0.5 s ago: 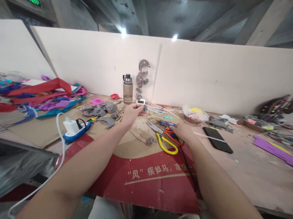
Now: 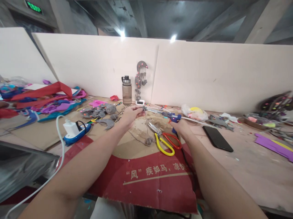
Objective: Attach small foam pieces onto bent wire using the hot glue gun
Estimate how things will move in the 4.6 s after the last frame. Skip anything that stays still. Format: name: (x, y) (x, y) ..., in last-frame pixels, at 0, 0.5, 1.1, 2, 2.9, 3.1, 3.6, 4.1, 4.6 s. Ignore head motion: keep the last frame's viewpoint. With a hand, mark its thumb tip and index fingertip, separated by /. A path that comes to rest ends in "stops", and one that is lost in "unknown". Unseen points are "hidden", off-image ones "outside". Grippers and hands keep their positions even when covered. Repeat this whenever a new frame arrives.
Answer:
small grey foam piece on wire: (145, 109) (144, 108) (144, 109) (145, 109) (144, 109) (144, 109) (143, 108) (146, 110) (152, 114)
blue hot glue gun: (173, 117) (169, 107) (164, 110) (162, 111) (162, 111) (162, 111) (165, 111) (172, 123) (177, 126)
left hand: (145, 109)/(144, 109) (144, 108)/(142, 109) (144, 108)/(142, 109) (145, 109)/(142, 110) (145, 108)/(143, 110) (145, 108)/(142, 110) (143, 107)/(140, 108) (146, 111)/(144, 111) (152, 115)/(149, 117)
right hand: (170, 124)/(171, 125) (165, 115)/(167, 110) (161, 117)/(163, 109) (160, 118)/(161, 111) (160, 118)/(162, 112) (160, 119)/(162, 113) (162, 117)/(165, 114) (168, 121)/(175, 124) (154, 118)/(156, 117)

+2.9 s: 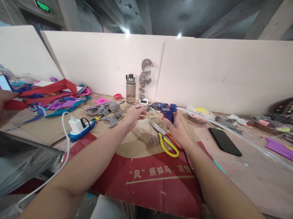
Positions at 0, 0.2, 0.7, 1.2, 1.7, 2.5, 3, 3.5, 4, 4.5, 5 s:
small grey foam piece on wire: (149, 108) (149, 108) (147, 107) (151, 109) (157, 114) (159, 116) (160, 117) (159, 116) (157, 116) (160, 117) (157, 116)
blue hot glue gun: (168, 111) (168, 111) (171, 110) (177, 123) (185, 127) stops
left hand: (150, 107)/(147, 108) (149, 107)/(147, 108) (148, 106)/(144, 107) (151, 110)/(148, 110) (156, 114)/(154, 117) (161, 115)/(159, 116) (162, 116)/(161, 117) (160, 118)/(159, 118) (158, 116)/(155, 116) (161, 117)/(159, 118) (157, 114)/(154, 115)
right hand: (165, 118)/(167, 112) (165, 118)/(167, 113) (167, 117)/(170, 113) (173, 121)/(180, 125) (159, 117)/(161, 116) (163, 114)/(161, 120) (163, 114)/(160, 121) (160, 115)/(158, 121) (160, 117)/(160, 122) (161, 117)/(162, 123) (161, 117)/(162, 117)

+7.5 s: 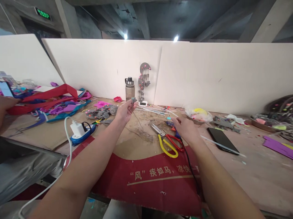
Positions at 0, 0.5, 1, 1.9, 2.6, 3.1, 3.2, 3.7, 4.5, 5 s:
small grey foam piece on wire: (134, 100) (144, 107) (146, 109) (148, 110) (146, 110) (150, 111) (151, 111) (155, 114) (158, 117) (158, 117)
blue hot glue gun: (174, 126) (176, 123) (169, 111) (163, 114) (170, 112) (172, 125) (180, 129) stops
left hand: (132, 100)/(132, 102) (143, 106)/(143, 107) (146, 108)/(144, 110) (148, 109)/(145, 111) (146, 108)/(144, 110) (150, 110)/(148, 112) (151, 112)/(150, 113) (154, 114)/(153, 115) (158, 117)/(158, 118) (159, 118)/(159, 118)
right hand: (172, 120)/(173, 127) (173, 123)/(176, 125) (164, 119)/(167, 113) (160, 121)/(161, 114) (166, 118)/(168, 117) (174, 122)/(182, 124) (169, 119)/(174, 121) (157, 118)/(159, 117) (160, 115)/(159, 122) (160, 115)/(160, 123)

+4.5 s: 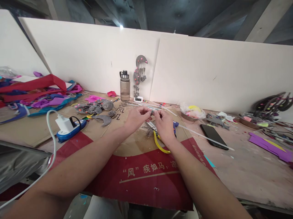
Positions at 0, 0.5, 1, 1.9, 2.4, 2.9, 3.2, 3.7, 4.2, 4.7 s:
right hand: (156, 111)/(154, 118) (156, 111)/(155, 119) (156, 111)/(155, 118) (153, 112)/(151, 118) (153, 114)/(153, 114) (153, 114)/(152, 115) (153, 114)/(152, 116) (159, 113)/(160, 115) (158, 115)/(160, 116) (154, 115)/(157, 116)

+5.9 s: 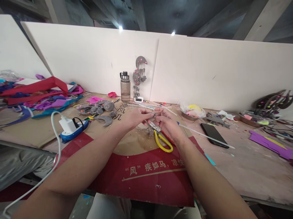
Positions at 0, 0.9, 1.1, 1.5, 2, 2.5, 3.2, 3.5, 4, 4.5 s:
small grey foam piece on wire: (154, 116) (145, 107) (145, 106) (142, 105) (138, 102) (138, 99) (140, 103) (137, 103) stops
blue hot glue gun: (178, 123) (170, 123) (170, 122) stops
scissors with yellow and red handles: (161, 136) (161, 136) (161, 136) (161, 136) (158, 134) (154, 116) (165, 121) (161, 123) (158, 124) (155, 125)
left hand: (156, 115)/(154, 118) (147, 107)/(144, 108) (147, 107)/(144, 108) (144, 106)/(141, 107) (142, 103)/(138, 104) (138, 99)/(136, 100) (141, 103)/(142, 101) (137, 101)/(140, 97) stops
right hand: (156, 117)/(156, 111) (169, 129)/(172, 127) (169, 128)/(173, 126) (163, 132)/(166, 131) (161, 139)/(162, 135) (152, 127)/(153, 119) (156, 125)/(153, 120) (156, 125)/(151, 122) (154, 127)/(150, 126) (154, 129)/(150, 127)

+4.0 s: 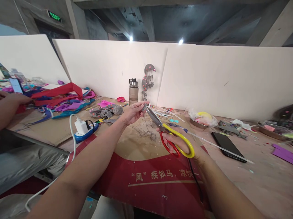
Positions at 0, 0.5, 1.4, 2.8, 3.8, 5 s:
scissors with yellow and red handles: (168, 131) (168, 132) (168, 133) (168, 133) (168, 134) (160, 139)
right hand: (162, 133)/(157, 132) (161, 135)/(157, 133) (160, 136)/(158, 136) (160, 134)/(160, 136) (160, 135)/(160, 137) (161, 142)/(161, 138)

